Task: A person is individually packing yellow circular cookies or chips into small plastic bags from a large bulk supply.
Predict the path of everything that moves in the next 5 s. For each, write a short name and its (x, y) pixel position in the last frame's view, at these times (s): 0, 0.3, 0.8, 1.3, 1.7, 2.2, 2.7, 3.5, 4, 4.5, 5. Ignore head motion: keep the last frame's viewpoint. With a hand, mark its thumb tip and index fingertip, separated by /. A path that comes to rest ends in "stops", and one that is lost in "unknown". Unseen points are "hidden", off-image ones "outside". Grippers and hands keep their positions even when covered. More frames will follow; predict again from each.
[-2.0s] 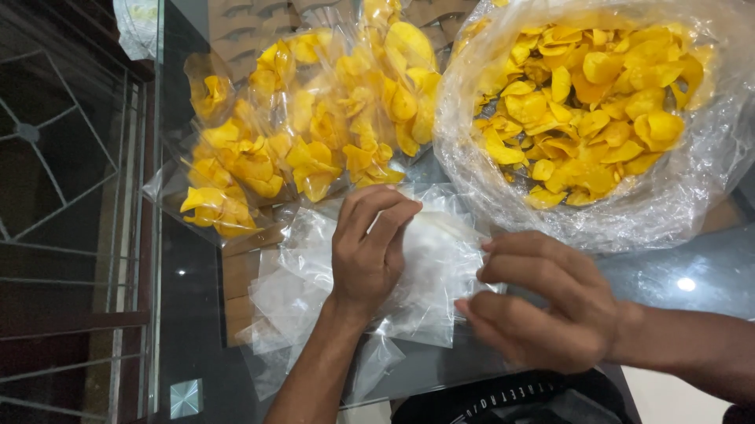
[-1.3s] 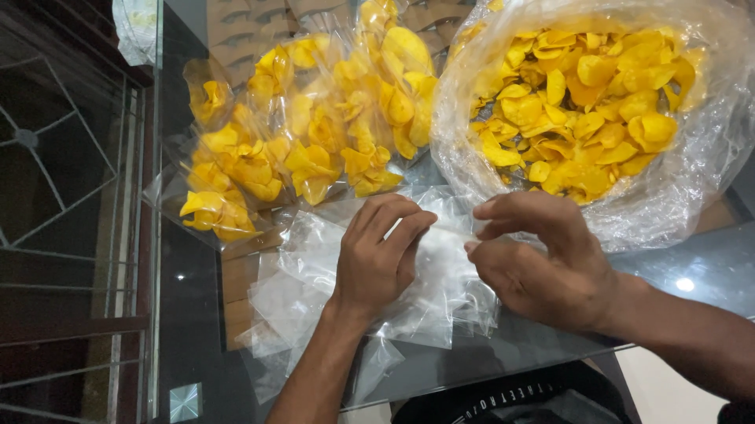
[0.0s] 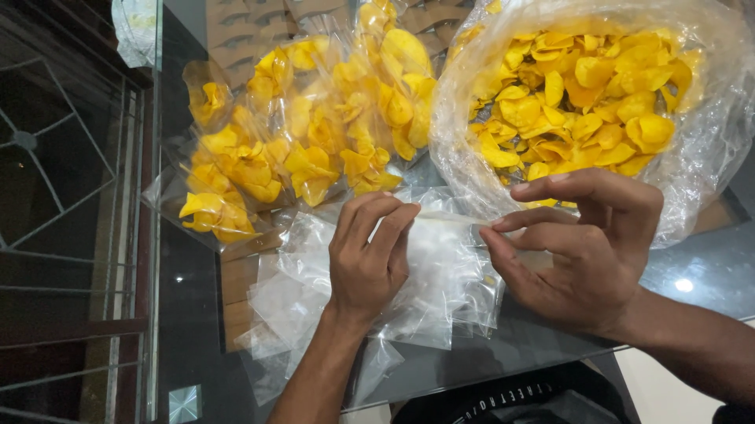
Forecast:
small clear plastic bag: (444, 233) (444, 233) (447, 239) (438, 237) (464, 235) (449, 224) (398, 205) (414, 209) (423, 212) (435, 215) (441, 211)
small round yellow chip: hidden hidden hidden hidden hidden hidden hidden (570, 122) (543, 116) (431, 184) (437, 206)
left hand: (406, 213)/(414, 208) (405, 214)/(416, 207) (415, 221)/(424, 213) (456, 262)/(424, 206) (421, 229)/(480, 226) (431, 233)/(418, 219) (380, 189)/(381, 189) (383, 190)/(388, 186) (392, 192)/(416, 179) (405, 202)/(431, 191) (425, 195)/(448, 164)
right hand: (488, 226)/(514, 240) (487, 226)/(514, 239) (481, 239)/(494, 234) (473, 248)/(462, 247) (480, 224)/(461, 179) (480, 227)/(454, 186) (555, 77)/(598, 13) (537, 144)/(519, 103) (518, 132)/(509, 119) (446, 182)/(462, 176) (435, 197)/(419, 176)

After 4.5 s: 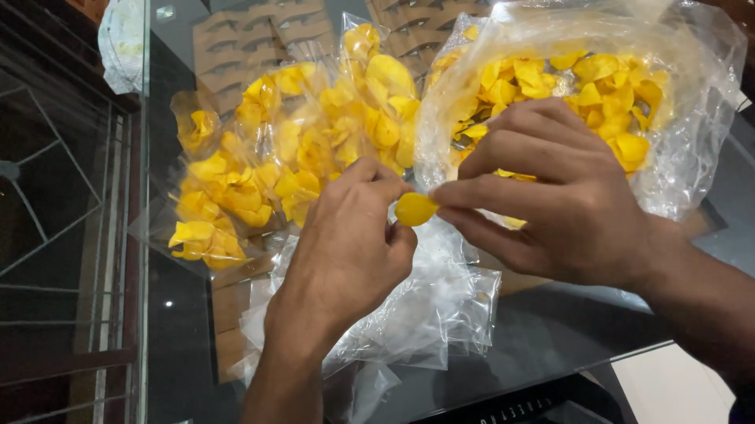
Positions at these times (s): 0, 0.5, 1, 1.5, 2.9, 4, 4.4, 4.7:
small clear plastic bag: (422, 236) (427, 231) (416, 224) (419, 225) (419, 219) (422, 227) (435, 233) (430, 227)
small round yellow chip: (415, 208) (423, 227) (410, 229) (414, 230) hidden (429, 246) (433, 254) (427, 246)
broad yellow chip: hidden hidden hidden (528, 119) hidden (420, 218) (438, 227) (431, 217)
left hand: (392, 223)/(417, 211) (411, 217)/(432, 185) (401, 215)/(414, 192) (404, 214)/(414, 194) (430, 208)/(425, 178) (436, 260)/(423, 210) (442, 270)/(428, 207) (438, 264)/(421, 199)
right hand: (429, 206)/(444, 199) (420, 219)/(404, 200) (503, 160)/(489, 109) (502, 130)/(497, 122) (444, 213)/(444, 211) (452, 161)/(447, 177) (474, 228)/(453, 218) (473, 222)/(420, 199)

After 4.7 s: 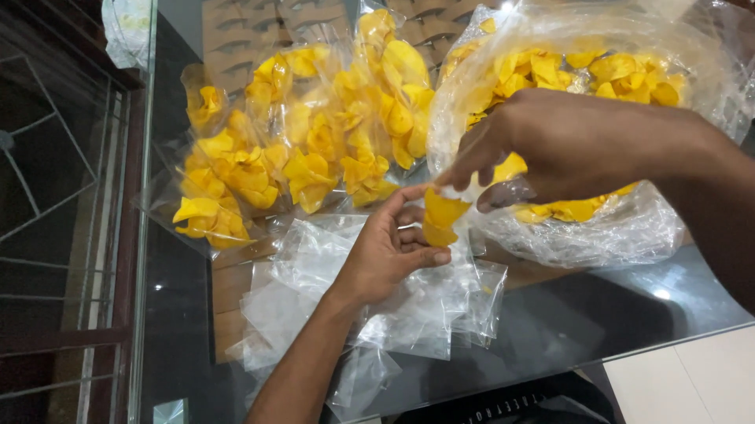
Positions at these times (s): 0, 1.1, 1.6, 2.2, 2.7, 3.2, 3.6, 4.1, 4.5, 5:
small clear plastic bag: (444, 218) (430, 219) (433, 218) (436, 218) (439, 223) (437, 224) (432, 220) stops
broad yellow chip: (445, 208) (427, 233) (431, 234) (435, 231) (436, 240) (438, 240) (433, 236) stops
round yellow chip: hidden hidden hidden (526, 124) (446, 204) (432, 220) (427, 218) (420, 216) stops
long curved yellow chip: hidden hidden hidden hidden hidden hidden hidden hidden (518, 135) (459, 154)
left hand: (451, 256)/(435, 190) (441, 248)/(432, 228) (446, 249)/(437, 229) (447, 248)/(439, 229) (452, 254)/(448, 231) (455, 248)/(454, 223) (452, 253)/(448, 213) (447, 246)/(439, 211) (449, 240)/(441, 206) (454, 240)/(441, 207)
right hand: (491, 214)/(438, 188) (494, 138)/(482, 129) (515, 187)/(495, 166) (544, 139)/(537, 102) (463, 199)/(456, 193) (472, 219)/(468, 220) (520, 158)/(507, 129) (483, 167)/(482, 166) (537, 107)/(524, 86) (497, 122)/(477, 117)

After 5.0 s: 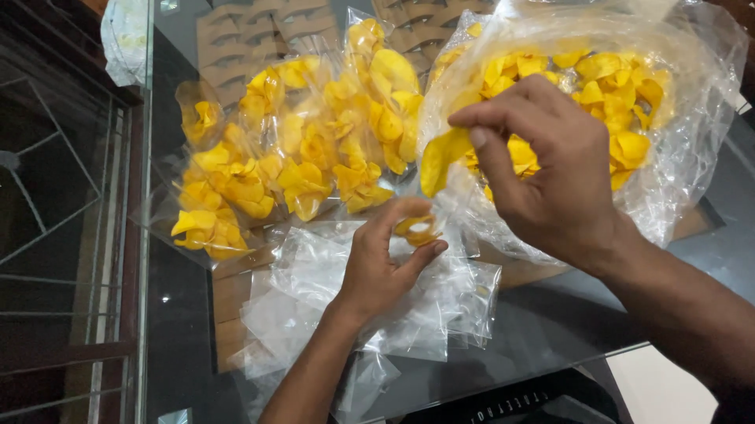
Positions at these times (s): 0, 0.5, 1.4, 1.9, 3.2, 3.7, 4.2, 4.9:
small clear plastic bag: (419, 221) (421, 221) (435, 237) (440, 244) (408, 206) (414, 210) (425, 219) (429, 216)
long curved yellow chip: (442, 158) (437, 210) (436, 241) hidden hidden hidden hidden hidden
oval yellow chip: hidden hidden hidden hidden hidden (534, 162) (431, 216) (438, 215)
left hand: (444, 242)/(431, 210) (435, 234)/(422, 206) (457, 266)/(440, 207) (464, 283)/(452, 229) (422, 222)/(412, 189) (426, 231)/(415, 198) (430, 241)/(425, 203) (422, 229)/(423, 186)
right hand: (476, 125)/(458, 122) (467, 198)/(460, 190) (466, 231)/(467, 218) (469, 251)/(470, 246) (532, 178)/(508, 167) (519, 179)/(512, 159) (448, 201)/(448, 204) (459, 205)/(457, 204)

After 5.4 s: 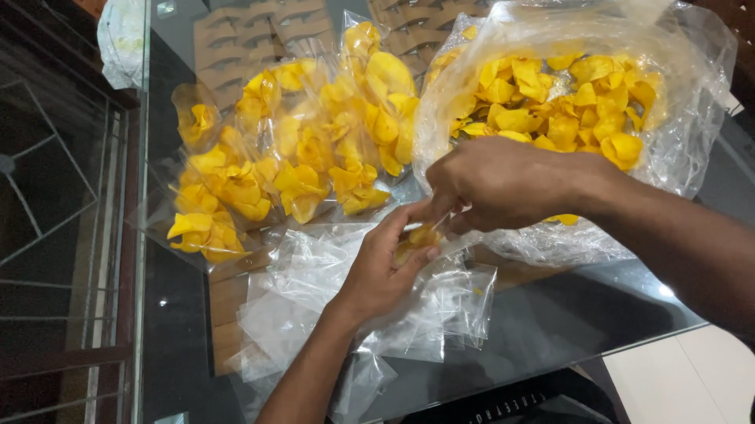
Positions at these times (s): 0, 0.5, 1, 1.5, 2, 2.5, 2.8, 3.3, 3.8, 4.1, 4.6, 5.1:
small clear plastic bag: (422, 236) (415, 226) (407, 216) (414, 219) (417, 227) (422, 224) (421, 226) (424, 223) (415, 219) (415, 216) (417, 218) (419, 222)
round yellow chip: hidden hidden hidden (511, 133) (415, 213) (425, 208) (423, 218) (429, 211) (416, 207) (414, 208) (416, 210) hidden
curled yellow chip: hidden hidden hidden hidden hidden hidden hidden hidden hidden hidden (509, 138) (434, 192)
left hand: (440, 245)/(438, 205) (443, 260)/(422, 189) (435, 244)/(421, 205) (438, 243)/(429, 206) (443, 247)/(433, 207) (443, 248)/(440, 215) (440, 249)/(435, 213) (440, 246)/(431, 200) (431, 239)/(427, 203) (433, 238)/(425, 208) (436, 241)/(430, 207) (438, 243)/(428, 207)
right hand: (448, 236)/(428, 226) (421, 220)/(425, 221) (521, 181)/(489, 177) (514, 137)/(521, 120) (428, 207)/(415, 200) (428, 195)/(422, 187) (418, 203)/(434, 201) (427, 206)/(435, 192) (469, 164)/(448, 159) (510, 203)/(468, 171) (503, 149)/(500, 138) (435, 192)/(436, 187)

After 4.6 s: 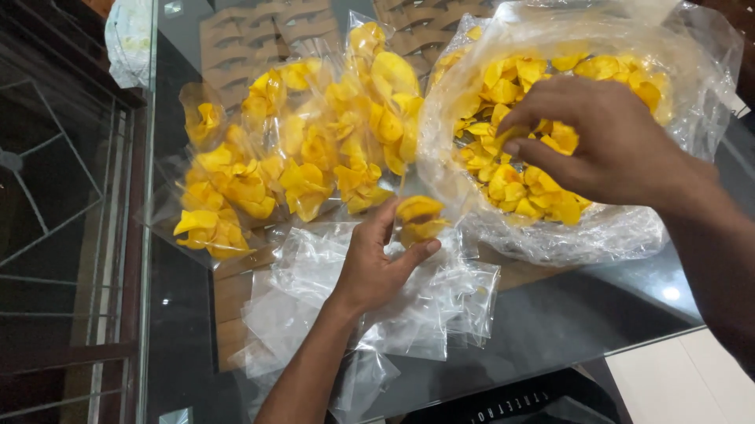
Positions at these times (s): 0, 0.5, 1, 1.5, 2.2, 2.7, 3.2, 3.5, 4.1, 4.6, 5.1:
small clear plastic bag: (420, 217) (422, 220) (422, 220) (427, 226) (426, 205) (424, 108) (422, 38) (415, 53) (409, 47) stops
curled yellow chip: (512, 138) (437, 190) (422, 213) (429, 217) (424, 188) hidden hidden hidden hidden hidden hidden
left hand: (439, 239)/(433, 206) (441, 241)/(431, 206) (441, 242)/(433, 213) (443, 246)/(436, 202) (434, 236)/(405, 178) (346, 199)/(320, 163) (369, 204)/(349, 173) (369, 207)/(357, 179) (390, 248)/(377, 217) (409, 296)/(394, 243) (390, 240)/(395, 244)
right hand: (506, 149)/(503, 138) (438, 191)/(439, 186) (450, 242)/(430, 201) (439, 219)/(441, 225) (434, 176)/(442, 172) unknown

